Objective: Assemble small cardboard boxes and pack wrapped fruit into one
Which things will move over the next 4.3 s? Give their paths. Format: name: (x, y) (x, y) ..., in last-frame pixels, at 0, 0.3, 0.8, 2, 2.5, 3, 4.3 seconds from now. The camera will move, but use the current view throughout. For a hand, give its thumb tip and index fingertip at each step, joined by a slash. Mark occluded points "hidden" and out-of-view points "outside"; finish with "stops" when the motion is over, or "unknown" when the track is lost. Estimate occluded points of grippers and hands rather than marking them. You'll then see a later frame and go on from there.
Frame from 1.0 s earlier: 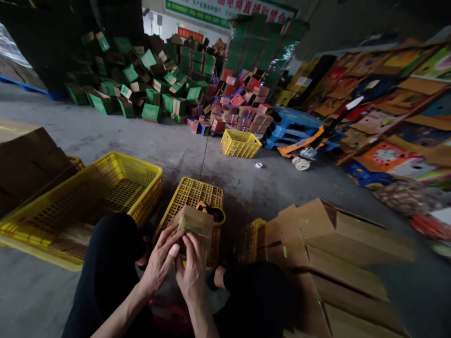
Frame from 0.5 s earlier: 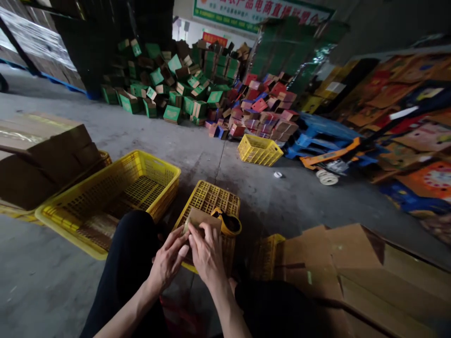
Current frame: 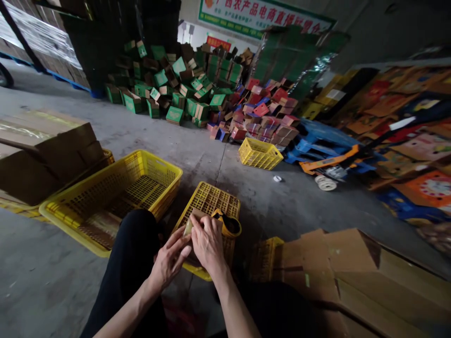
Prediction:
small taped cardboard box: (199, 228) (203, 232) (204, 237) stops
left hand: (188, 249)/(192, 235) (185, 247)/(190, 237) (195, 251)/(197, 230) (208, 253)/(207, 229) (207, 263)/(209, 237) (203, 263)/(210, 250) (200, 254)/(203, 241)
right hand: (195, 229)/(190, 215) (197, 249)/(189, 230) (201, 265)/(205, 244) (213, 255)/(222, 237) (211, 270)/(220, 250) (212, 252)/(219, 234) (212, 248)/(219, 232)

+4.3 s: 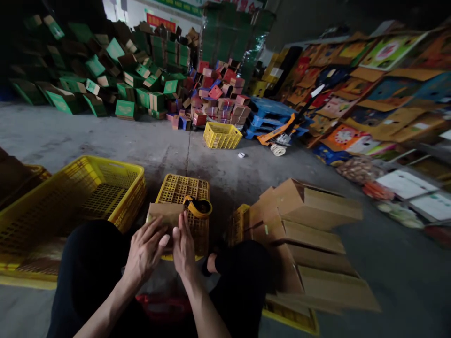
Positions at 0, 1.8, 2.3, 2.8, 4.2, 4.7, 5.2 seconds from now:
small taped cardboard box: (165, 223) (160, 234) (181, 233) stops
left hand: (165, 237)/(168, 224) (141, 240)/(140, 221) (156, 225)/(155, 219) unknown
right hand: (177, 228)/(182, 211) (191, 237)/(186, 232) (192, 244)/(200, 233) (185, 245)/(197, 233) (182, 244)/(190, 231) (152, 247)/(150, 230) (152, 239)/(149, 224)

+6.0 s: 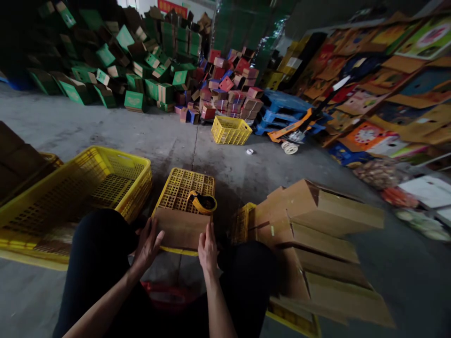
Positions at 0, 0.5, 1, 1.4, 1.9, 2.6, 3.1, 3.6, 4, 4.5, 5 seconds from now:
left hand: (161, 233)/(156, 219) (162, 233)/(155, 218) (173, 240)/(171, 223) (178, 247)/(181, 229) (161, 230)/(157, 215) (189, 240)/(191, 222) (164, 229)/(165, 213) (175, 239)/(173, 221) (183, 270)/(191, 238) (170, 235)/(170, 217) (162, 225)/(153, 211)
right hand: (203, 233)/(207, 223) (206, 231)/(208, 223) (188, 238)/(199, 225) (175, 247)/(179, 229) (197, 235)/(210, 223) unknown

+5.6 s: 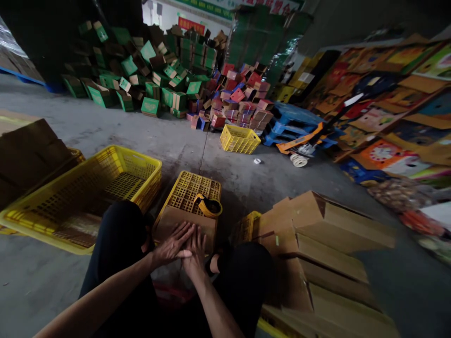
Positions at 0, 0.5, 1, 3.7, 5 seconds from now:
left hand: (190, 256)/(194, 229) (182, 236)/(182, 219) (180, 234)/(173, 214) (177, 232)/(173, 216) (171, 222)/(165, 212)
right hand: (186, 246)/(188, 229) (193, 239)/(201, 225) (201, 238)/(210, 228) (186, 244)/(197, 231) (211, 239)/(215, 224)

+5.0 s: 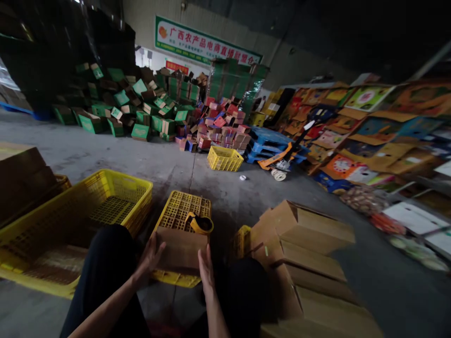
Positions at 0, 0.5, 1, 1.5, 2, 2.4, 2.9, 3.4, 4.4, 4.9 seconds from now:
small taped cardboard box: (180, 251) (187, 249) (192, 244) (188, 240) (183, 236) (181, 235) stops
left hand: (162, 242)/(155, 232) (169, 241)/(164, 233) unknown
right hand: (203, 253)/(206, 239) (207, 251)/(216, 235) (187, 252)/(196, 228) (175, 246)/(174, 229) (180, 254)/(177, 232) (177, 253)/(171, 235) (186, 260)/(182, 236) (187, 257)/(180, 236) (184, 246)/(185, 230) (182, 240)/(183, 225)

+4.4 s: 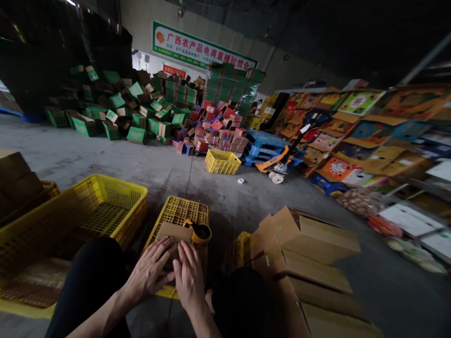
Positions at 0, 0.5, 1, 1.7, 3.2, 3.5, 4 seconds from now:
left hand: (173, 271)/(178, 245) (173, 271)/(177, 245) (168, 265)/(178, 239) (173, 279)/(176, 244) (156, 281)/(158, 257) stops
right hand: (178, 261)/(179, 243) (176, 254)/(178, 237) (175, 261)/(179, 241) (174, 248)/(178, 233) (149, 250)/(158, 231) (147, 258)/(154, 238) (144, 255)/(151, 235)

